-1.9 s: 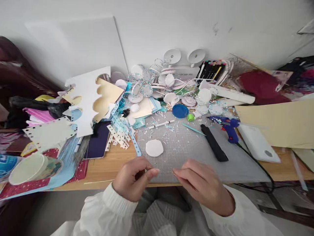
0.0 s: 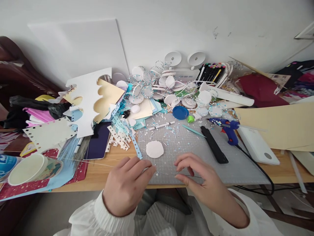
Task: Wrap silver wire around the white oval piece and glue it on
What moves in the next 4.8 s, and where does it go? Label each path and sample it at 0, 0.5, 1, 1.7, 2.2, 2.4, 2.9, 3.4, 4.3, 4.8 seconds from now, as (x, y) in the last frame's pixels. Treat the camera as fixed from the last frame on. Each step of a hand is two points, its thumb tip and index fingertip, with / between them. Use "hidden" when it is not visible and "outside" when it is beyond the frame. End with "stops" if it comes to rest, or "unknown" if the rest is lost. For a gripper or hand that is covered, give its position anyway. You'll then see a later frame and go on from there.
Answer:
thin silver wire: (161, 173) (161, 174) (163, 173) (157, 171) (157, 170) (156, 167) (157, 168) (159, 168) stops
left hand: (149, 171)/(156, 170) (148, 178)/(157, 177) (154, 178)/(159, 178) (142, 170)/(152, 172) (146, 165)/(152, 167) (145, 163)/(148, 168) (144, 166)/(153, 169) (147, 167)/(156, 165) (145, 169)/(155, 167) (142, 168)/(153, 166)
right hand: (178, 172)/(179, 174) (184, 167)/(184, 177) (178, 168)/(181, 174) (179, 178)/(174, 174) (176, 171)/(179, 179) (174, 171)/(171, 176) (174, 169)/(171, 171) (176, 171)/(176, 171) (180, 162)/(179, 163) (175, 165)/(172, 164)

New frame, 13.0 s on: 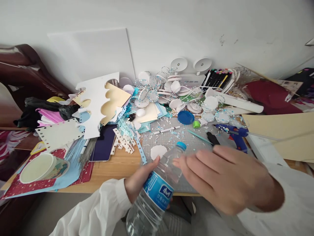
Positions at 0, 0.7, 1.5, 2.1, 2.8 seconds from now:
thin silver wire: (167, 164) (173, 161) (174, 163) (178, 156) (180, 151)
plastic water bottle with blue label: (157, 191) (158, 175) stops
left hand: (161, 157)/(176, 173) (160, 146)/(180, 170) (159, 147)/(178, 159) (161, 148)/(179, 166) (163, 148)/(177, 170)
right hand: (184, 174)/(185, 172) (186, 167)/(190, 177) (187, 168)/(192, 182) (197, 162)/(206, 174) (200, 161)/(208, 172)

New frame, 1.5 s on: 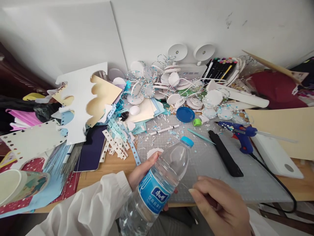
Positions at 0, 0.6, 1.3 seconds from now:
thin silver wire: (174, 174) (179, 166) (182, 160)
left hand: (157, 152)/(179, 166) (159, 154)/(180, 174) (160, 156)/(178, 182)
right hand: (192, 186)/(199, 204) (204, 178)/(218, 197) (210, 178)/(221, 195)

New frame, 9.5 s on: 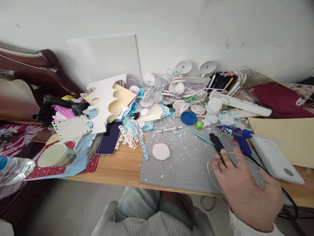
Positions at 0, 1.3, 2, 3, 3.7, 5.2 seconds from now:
thin silver wire: (221, 157) (206, 159) (206, 163) (176, 132) (179, 133) (173, 154)
white oval piece: (161, 151) (161, 151) (166, 139) (155, 136) (155, 140) (157, 144)
right hand: (261, 164)/(234, 148) (221, 153)/(208, 149) (220, 155)/(207, 149) (181, 118)/(178, 132) (192, 119)/(185, 132) (165, 142)/(174, 147)

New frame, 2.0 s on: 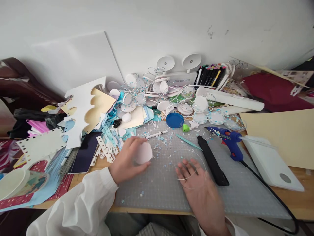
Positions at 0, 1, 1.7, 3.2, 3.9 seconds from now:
thin silver wire: (190, 178) (151, 146) (155, 147) (150, 172) (156, 159)
white oval piece: (144, 153) (129, 152) (129, 157) (131, 162) (130, 161)
left hand: (148, 161)/(149, 142) (130, 138)/(137, 140) (137, 151)/(135, 149) (131, 147)/(138, 155) (129, 146)/(135, 152)
right hand: (204, 168)/(192, 160) (155, 130)/(155, 145) (167, 131)/(162, 145) (142, 158)/(152, 162) (144, 153)/(156, 157)

